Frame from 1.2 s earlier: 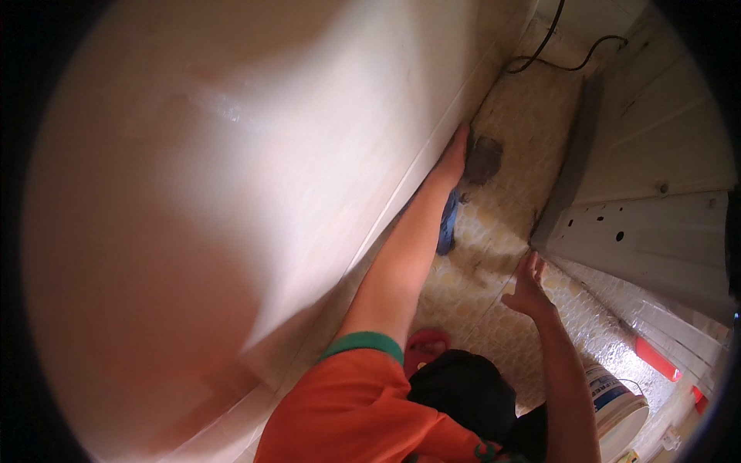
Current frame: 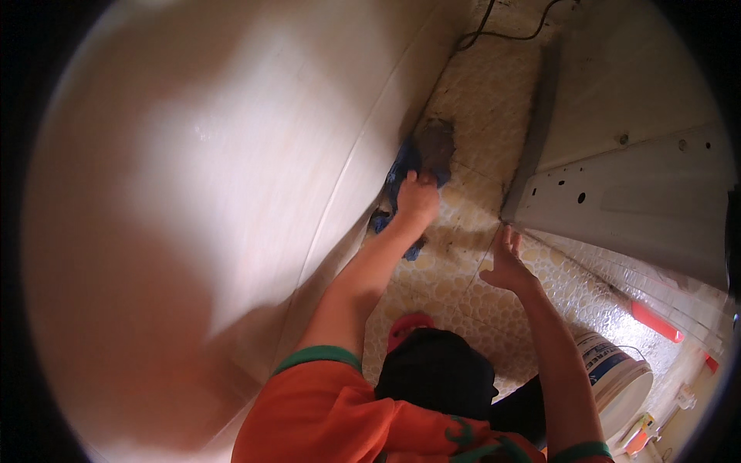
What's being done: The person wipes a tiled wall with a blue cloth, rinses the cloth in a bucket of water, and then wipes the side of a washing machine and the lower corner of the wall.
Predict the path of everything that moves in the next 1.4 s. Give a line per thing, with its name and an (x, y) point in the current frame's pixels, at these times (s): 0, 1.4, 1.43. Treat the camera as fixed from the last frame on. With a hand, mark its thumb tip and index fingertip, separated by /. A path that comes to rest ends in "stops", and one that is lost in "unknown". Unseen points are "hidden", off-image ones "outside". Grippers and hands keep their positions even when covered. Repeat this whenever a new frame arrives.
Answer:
blue cloth: (410, 171) (474, 181) (472, 171)
left hand: (433, 193)/(430, 183) (474, 200)/(472, 183) (479, 189)/(476, 172)

